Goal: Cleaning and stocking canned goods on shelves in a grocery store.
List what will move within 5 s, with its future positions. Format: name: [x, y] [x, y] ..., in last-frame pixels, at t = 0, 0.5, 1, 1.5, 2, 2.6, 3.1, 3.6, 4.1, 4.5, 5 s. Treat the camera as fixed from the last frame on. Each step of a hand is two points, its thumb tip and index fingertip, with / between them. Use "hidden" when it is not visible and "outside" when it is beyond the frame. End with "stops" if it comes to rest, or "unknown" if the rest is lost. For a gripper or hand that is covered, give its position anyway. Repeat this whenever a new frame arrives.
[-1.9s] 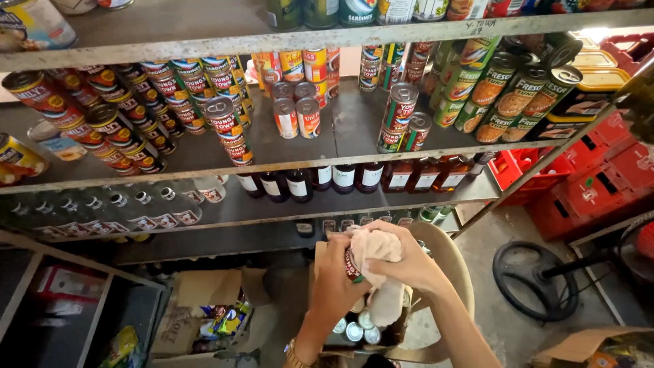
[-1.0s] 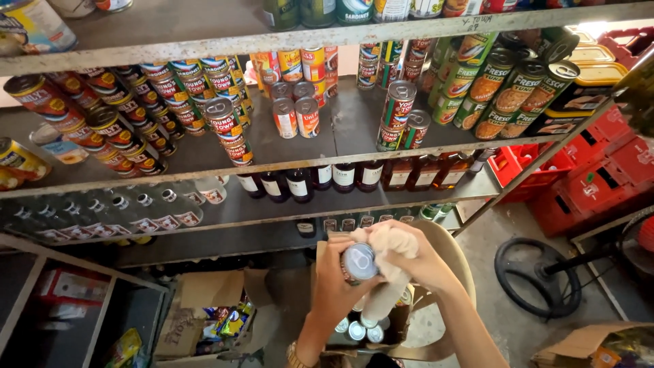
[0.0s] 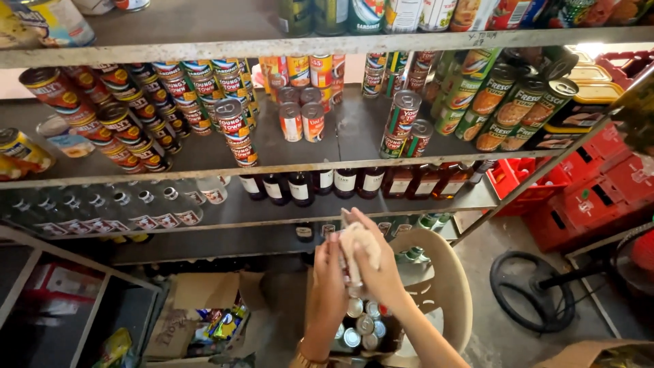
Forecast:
beige cleaning cloth: [360, 249] [371, 265] [365, 267] [374, 264] [389, 262] [371, 258] [386, 247] [388, 244] [369, 246] [358, 233] [371, 185]
red Young's Town sardine can: [346, 264] [344, 249] [336, 252] [339, 257] [343, 249] [353, 251] [338, 244] [366, 250] [347, 222] [336, 213] [325, 190]
left hand: [331, 239]/[346, 240] [327, 235]/[346, 238] [318, 239]/[343, 235] [324, 240]/[344, 236] [326, 241]/[336, 227] [337, 231]/[336, 227] [320, 232]/[334, 227] [345, 237]/[352, 226] [328, 218]/[355, 216] [319, 212]/[348, 209] [307, 180]/[321, 175]
right hand: [354, 242]/[355, 211] [362, 273]/[367, 240] [354, 279]/[357, 242] [364, 272]/[367, 239] [381, 256]/[390, 232] [367, 238]/[359, 228] [373, 243]/[369, 240] [381, 224]/[376, 215] [360, 254]/[372, 213] [347, 244]/[360, 210] [368, 179]/[384, 168]

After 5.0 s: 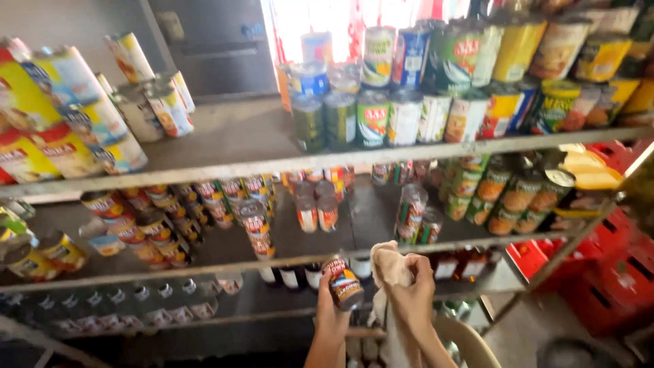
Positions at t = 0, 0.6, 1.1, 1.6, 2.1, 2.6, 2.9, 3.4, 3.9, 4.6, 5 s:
beige cleaning cloth: [390, 281] [365, 244] [355, 238] stops
red Young's Town sardine can: [343, 283] [312, 262] [264, 191] [249, 191] [246, 189] [252, 194] [252, 194] [246, 187] [208, 184] [187, 179] [184, 183]
red Young's Town sardine can: [254, 221] [254, 221] [254, 221] [254, 221] [254, 221] [254, 221] [254, 221] [251, 219] [218, 215] [198, 207] [195, 208]
red Young's Town sardine can: [263, 246] [263, 246] [263, 246] [263, 246] [263, 246] [263, 246] [264, 251] [257, 245] [227, 239] [208, 230] [206, 230]
left hand: [325, 273]/[340, 268] [319, 261]/[308, 246] [242, 219]/[232, 208] [239, 218]/[233, 207] [238, 216]/[232, 206] [239, 221]/[235, 210] [252, 240]/[246, 228] [254, 250]/[243, 239] [227, 243]/[214, 235] [212, 243]/[203, 232] [211, 244]/[201, 233]
right hand: [387, 273]/[402, 262] [331, 261]/[331, 244] [265, 219]/[275, 195] [251, 214]/[265, 191] [249, 213]/[257, 194] [258, 222]/[260, 202] [269, 248]/[271, 226] [265, 253]/[266, 242] [239, 245]/[237, 235] [220, 240]/[219, 230] [220, 240]/[218, 229]

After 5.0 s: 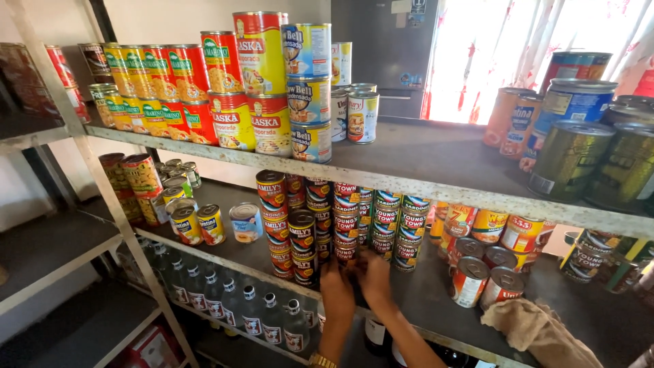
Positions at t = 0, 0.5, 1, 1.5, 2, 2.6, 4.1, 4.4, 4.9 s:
beige cleaning cloth: [536, 332] [536, 332] [536, 332] [536, 332] [536, 332] [536, 332] outside outside outside
red Young's Town sardine can: [346, 196] [345, 194] [366, 204] stops
red Young's Town sardine can: [345, 225] [343, 222] [361, 233] stops
red Young's Town sardine can: [345, 251] [343, 249] [348, 251] [367, 263] stops
red Young's Town can with green stripe: outside outside outside outside outside [606, 356] outside outside outside
left hand: [343, 268]/[336, 252] [345, 271]/[331, 252] [348, 272]/[334, 250] [415, 293]/[406, 275] outside outside/[609, 338] outside outside outside
right hand: [352, 266]/[353, 254] [350, 265]/[351, 251] [353, 265]/[356, 253] [428, 302]/[426, 292] outside outside outside outside outside

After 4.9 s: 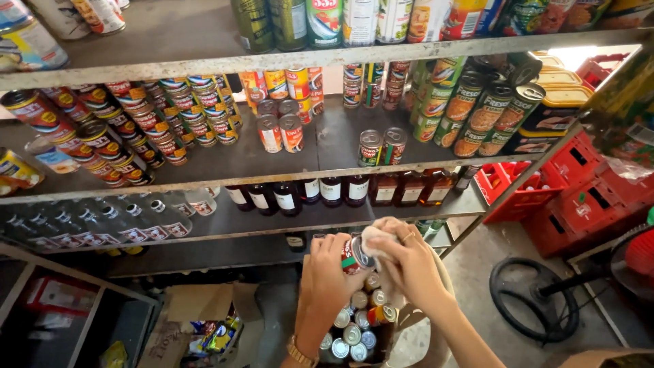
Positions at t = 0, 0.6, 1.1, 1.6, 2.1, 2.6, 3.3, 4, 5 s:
beige cleaning cloth: [380, 247] [377, 261] [380, 253] [364, 234] [361, 216] [352, 234] [366, 228] [362, 260] [360, 227]
red Young's Town can with green stripe: [355, 255] [353, 258] [355, 255] [346, 234] [341, 241] [335, 248] hidden hidden [340, 238]
left hand: [368, 267]/[353, 241] [364, 272]/[351, 241] [372, 267]/[351, 241] [341, 233]/[351, 233] [337, 242]/[330, 225] [325, 237]/[337, 236] [338, 237]/[354, 238] [337, 237]/[349, 235] [324, 228]/[341, 225]
right hand: [380, 259]/[371, 243] [376, 266]/[364, 251] [377, 254]/[366, 238] [364, 253]/[369, 228] [348, 268]/[344, 237] [353, 259]/[356, 227] [361, 262]/[359, 230] [364, 239]/[357, 212] [364, 250]/[363, 216]

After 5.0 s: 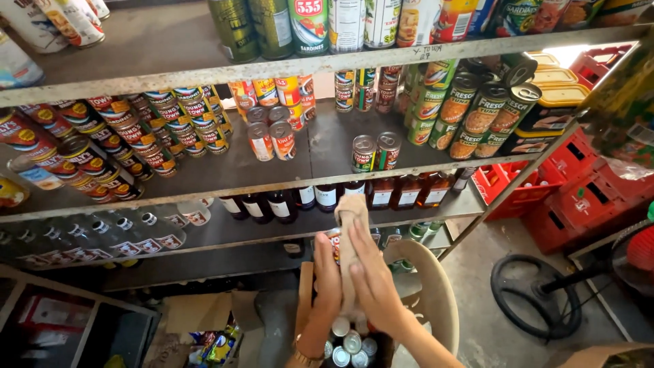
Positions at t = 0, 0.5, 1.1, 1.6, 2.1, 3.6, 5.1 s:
beige cleaning cloth: [352, 240] [335, 274] [372, 259] [380, 254] [371, 245] [327, 213] [372, 243]
red Young's Town can with green stripe: [333, 248] [319, 244] [326, 248] [331, 249] [328, 249] hidden [334, 265]
left hand: [316, 239]/[334, 235] [294, 239]/[320, 234] [302, 235]/[329, 235] [309, 237]/[336, 238] [301, 238]/[331, 239] [324, 250]/[329, 239] [355, 274]/[335, 245]
right hand: [356, 263]/[354, 227] [342, 268]/[347, 230] [368, 263]/[373, 243] [361, 273]/[355, 250] [360, 269]/[351, 248] [336, 256]/[326, 232] [370, 245]/[370, 226]

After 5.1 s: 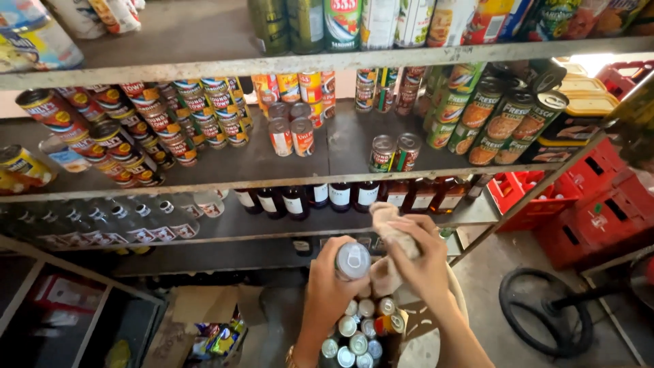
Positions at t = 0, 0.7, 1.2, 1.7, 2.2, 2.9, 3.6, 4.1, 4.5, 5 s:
beige cleaning cloth: [391, 243] [367, 253] [363, 249] [355, 244] [350, 234] [340, 159] stops
red Young's Town can with green stripe: [353, 262] [348, 258] [349, 259] [337, 241] [333, 214] [284, 166] [232, 162] [185, 162] [176, 159] [172, 159]
left hand: [372, 272]/[354, 242] [360, 269]/[347, 241] [362, 269]/[350, 242] [326, 230]/[337, 228] [336, 205]/[337, 199] [273, 163]/[278, 156] [230, 173]/[217, 160] [186, 173]/[168, 162] [176, 172]/[157, 161] [183, 168]/[155, 162]
right hand: [389, 244]/[390, 226] [367, 279]/[354, 262] [364, 264]/[354, 248] [349, 259]/[357, 222] [363, 205]/[359, 195] [297, 167]/[295, 152] [240, 176]/[243, 153] [210, 174]/[203, 161] [203, 181]/[191, 163] [205, 166]/[199, 150]

